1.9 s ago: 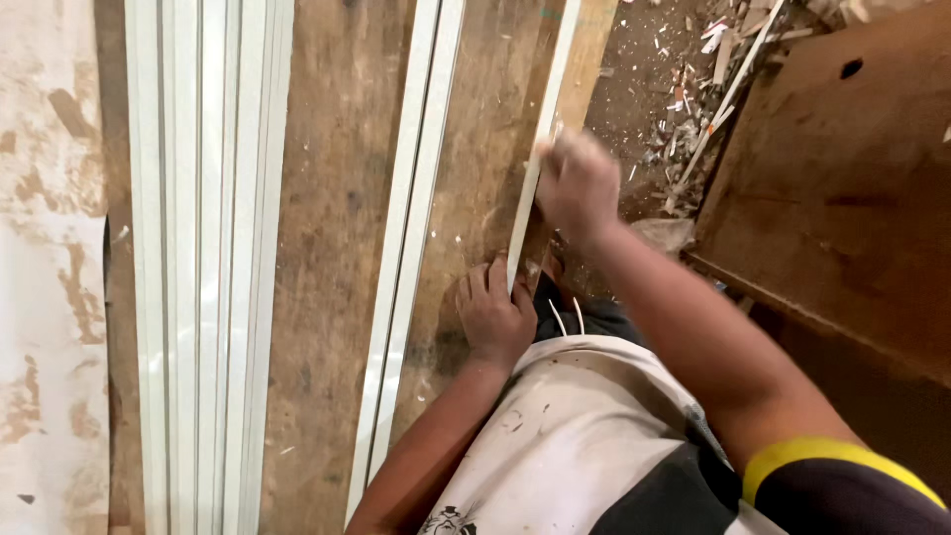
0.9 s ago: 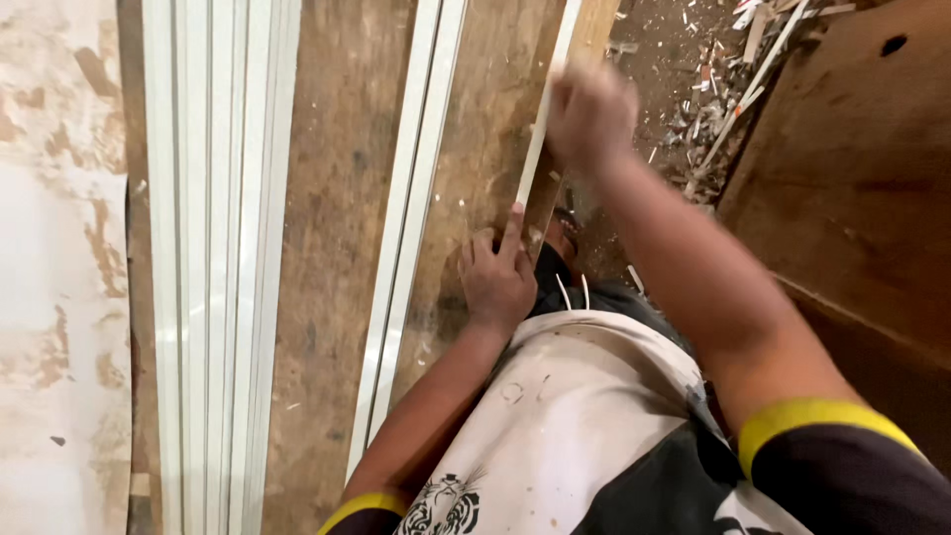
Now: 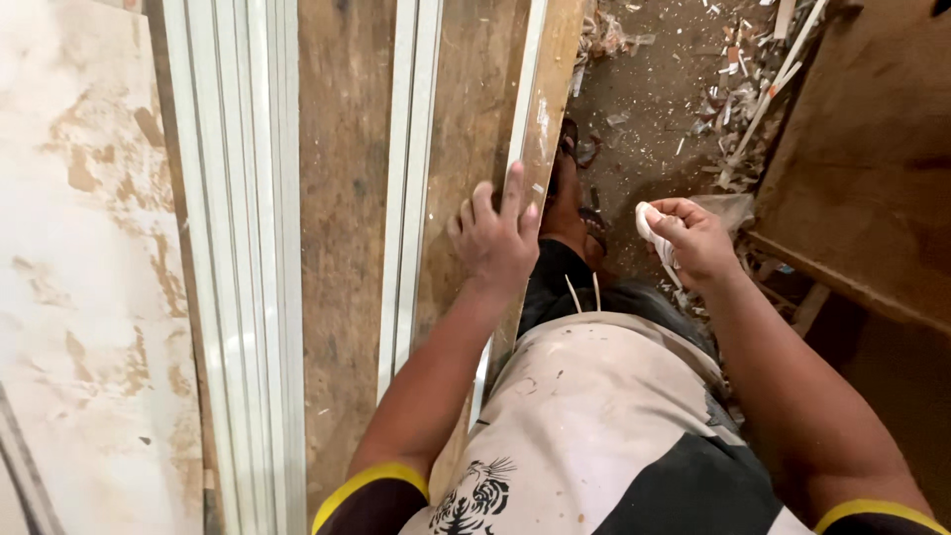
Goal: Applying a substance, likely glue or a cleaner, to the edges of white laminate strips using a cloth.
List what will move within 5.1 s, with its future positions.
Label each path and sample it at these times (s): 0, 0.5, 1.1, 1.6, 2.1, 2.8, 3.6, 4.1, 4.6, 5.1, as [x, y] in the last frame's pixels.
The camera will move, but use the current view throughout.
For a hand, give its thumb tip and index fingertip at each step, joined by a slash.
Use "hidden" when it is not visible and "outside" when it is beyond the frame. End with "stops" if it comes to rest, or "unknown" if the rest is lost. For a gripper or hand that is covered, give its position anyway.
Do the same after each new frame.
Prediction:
small white cloth: [654, 232] [659, 231] [656, 233] [661, 238] [651, 241] [648, 246] [650, 257] stops
left hand: [532, 207]/[519, 167] [523, 202]/[519, 167] [521, 216]/[516, 183] [535, 226]/[516, 179] [542, 231]/[528, 184] [526, 183]/[517, 159] [521, 185]/[516, 177] [521, 188]/[514, 172] [512, 220]/[511, 194] [503, 304]/[499, 275]
right hand: [654, 217]/[654, 210] [639, 239]/[651, 219] [639, 238]/[651, 226] [645, 240]/[656, 229] [635, 238]/[647, 228] [635, 248]/[644, 241] [639, 255]/[650, 248] [639, 256]/[650, 249] [635, 255]/[648, 247] [647, 256]/[658, 250]

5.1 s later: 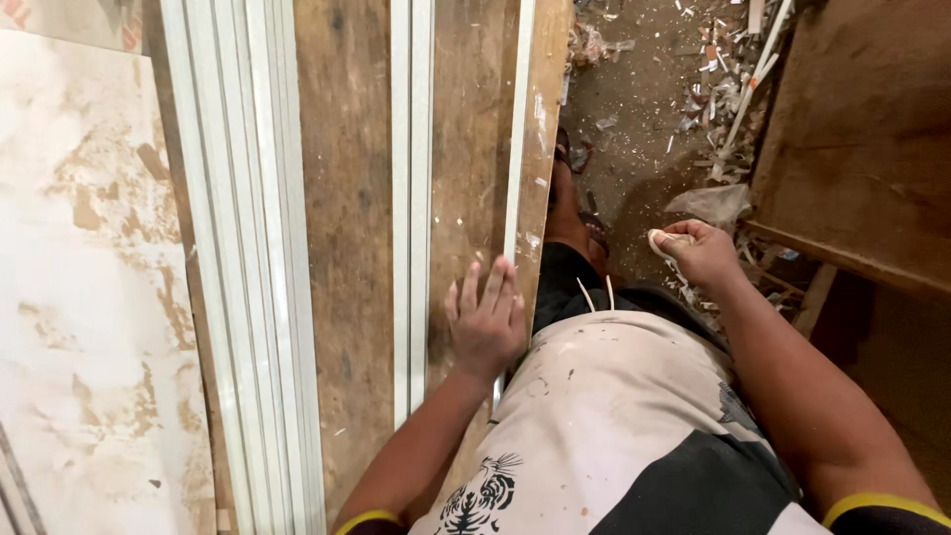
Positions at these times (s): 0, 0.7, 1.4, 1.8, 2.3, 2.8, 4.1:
small white cloth: [661, 242] [672, 246] [658, 240] [666, 257] [619, 348] hidden hidden
left hand: [518, 294]/[512, 266] [555, 167]/[514, 117] [396, 264]/[477, 229] [396, 264]/[506, 225] [473, 244]/[590, 194] [503, 240]/[608, 189] [567, 208]/[514, 160]
right hand: [655, 241]/[665, 234] [666, 243]/[676, 241] [651, 236]/[662, 228] [657, 254]/[668, 247] [585, 325]/[588, 303] [576, 323]/[573, 319] [726, 258]/[734, 277]

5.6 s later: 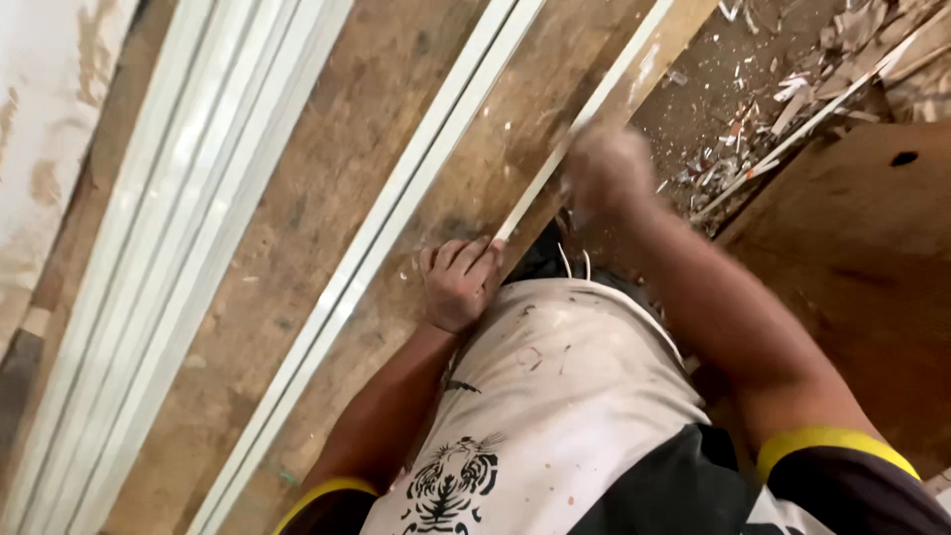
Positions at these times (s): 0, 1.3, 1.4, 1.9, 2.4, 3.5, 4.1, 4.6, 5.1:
small white cloth: hidden [584, 105] [593, 90] [634, 16] outside hidden [638, 38] [633, 55] [630, 48]
left hand: [500, 254]/[500, 243] [480, 270]/[471, 268] [477, 267]/[470, 270] [511, 219]/[499, 222] [501, 234]/[486, 225] [506, 231]/[495, 228] [603, 91]/[585, 88] [590, 94]/[588, 83] [589, 96]/[585, 87]
right hand: [598, 129]/[598, 137] [561, 127]/[559, 131] [559, 138]/[557, 140] [632, 43]/[635, 55] outside outside [663, 10]/[666, 21] [654, 36]/[650, 32] [655, 23]/[650, 38]

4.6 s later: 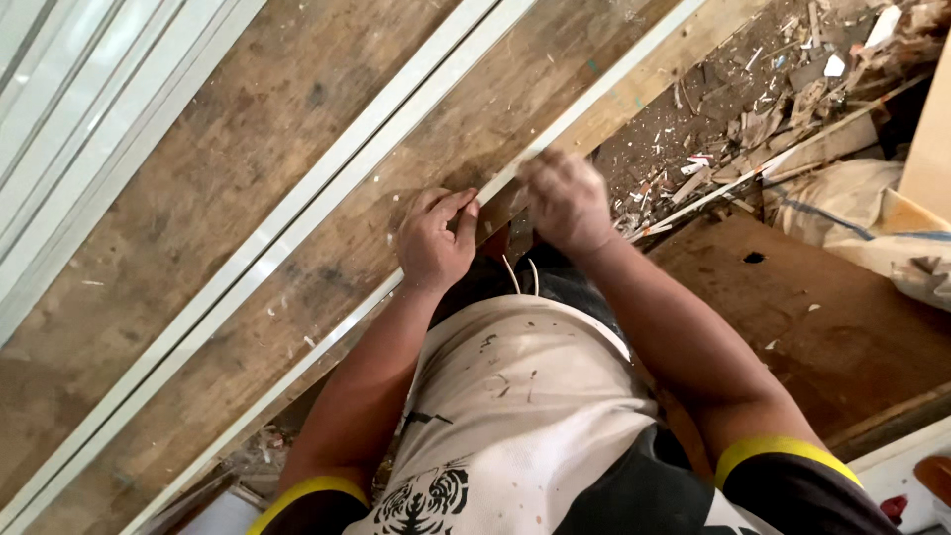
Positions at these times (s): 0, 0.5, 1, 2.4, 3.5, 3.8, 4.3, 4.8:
small white cloth: [526, 166] [521, 165] [598, 126] [531, 159] hidden hidden [536, 181] [520, 194]
right hand: [547, 156]/[544, 151] [545, 151]/[539, 162] [599, 127]/[595, 109] [555, 172]/[540, 151] [542, 165]/[539, 177] [549, 155]/[542, 168] [531, 168]/[542, 161] [518, 183]/[522, 187]

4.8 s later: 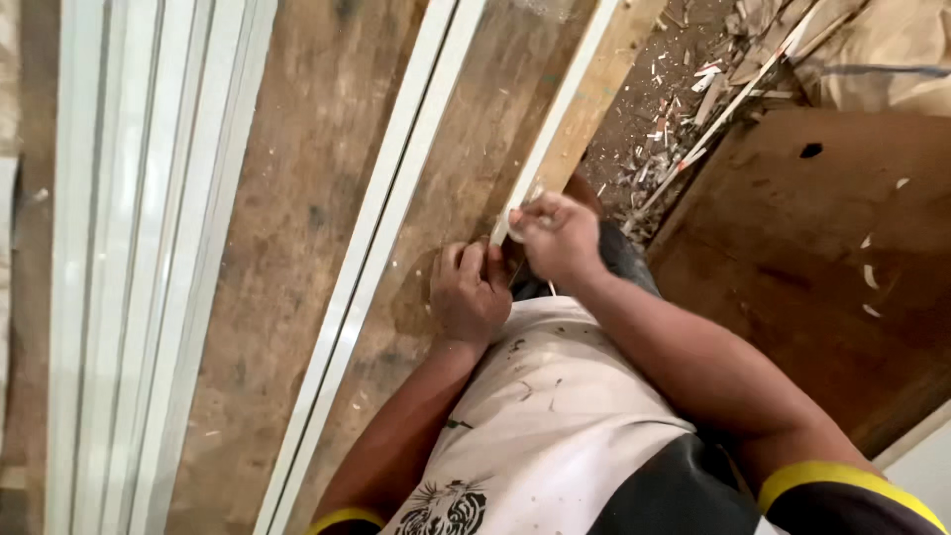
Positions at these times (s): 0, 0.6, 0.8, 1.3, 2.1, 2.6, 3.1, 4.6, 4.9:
small white cloth: [526, 218] [529, 209] [534, 207] [534, 178] [566, 96] [578, 76] outside outside outside
left hand: [493, 244]/[488, 258] [491, 241]/[484, 258] [493, 242]/[486, 259] [497, 240]/[489, 252] [499, 239]/[495, 240] [498, 241]/[491, 241] [505, 238]/[493, 244] [555, 129]/[537, 117] [554, 128]/[539, 115]
right hand: [519, 210]/[525, 211] [517, 191]/[529, 198] [517, 198]/[531, 202] [539, 158]/[544, 165] [559, 109]/[565, 127] [571, 107]/[573, 122] [608, 7]/[612, 29] outside outside

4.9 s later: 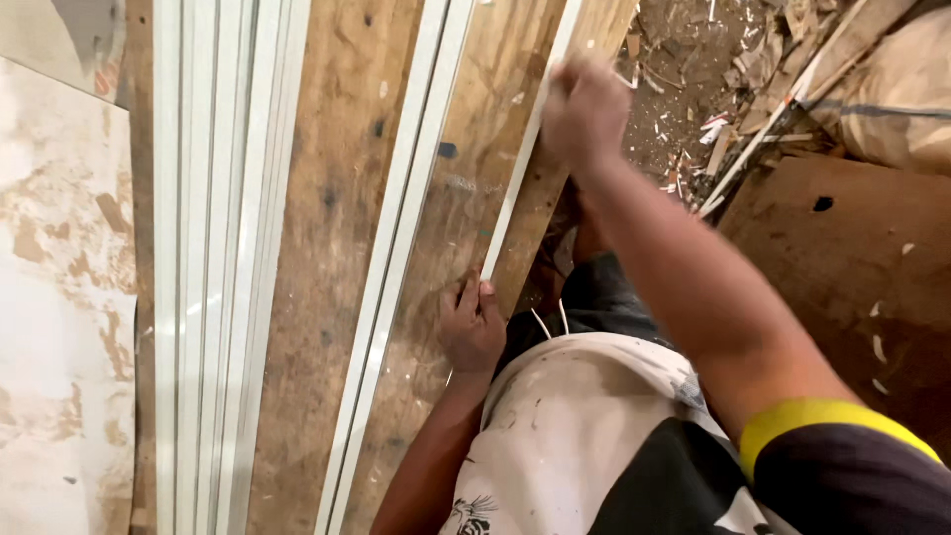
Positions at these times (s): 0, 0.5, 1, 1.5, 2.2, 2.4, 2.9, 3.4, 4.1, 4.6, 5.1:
small white cloth: [559, 71] [538, 115] [518, 160] [476, 334] [462, 383] [448, 425] [449, 411] hidden hidden [510, 206] outside
left hand: [487, 288]/[477, 276] [486, 302]/[477, 278] [480, 355]/[466, 330] [452, 443]/[440, 422] [437, 452]/[423, 437] [432, 457]/[420, 440] [427, 462]/[418, 449] [427, 456]/[420, 443] [427, 454]/[421, 448] [453, 384]/[445, 378] [487, 290]/[484, 282]
right hand: [551, 97]/[559, 118] [544, 161]/[537, 170] [529, 159]/[527, 171] [485, 340]/[483, 337] [463, 386]/[463, 384] [453, 398]/[455, 395] [462, 398]/[463, 398] [458, 382]/[457, 378] [474, 327]/[475, 327] [505, 208]/[515, 214] outside

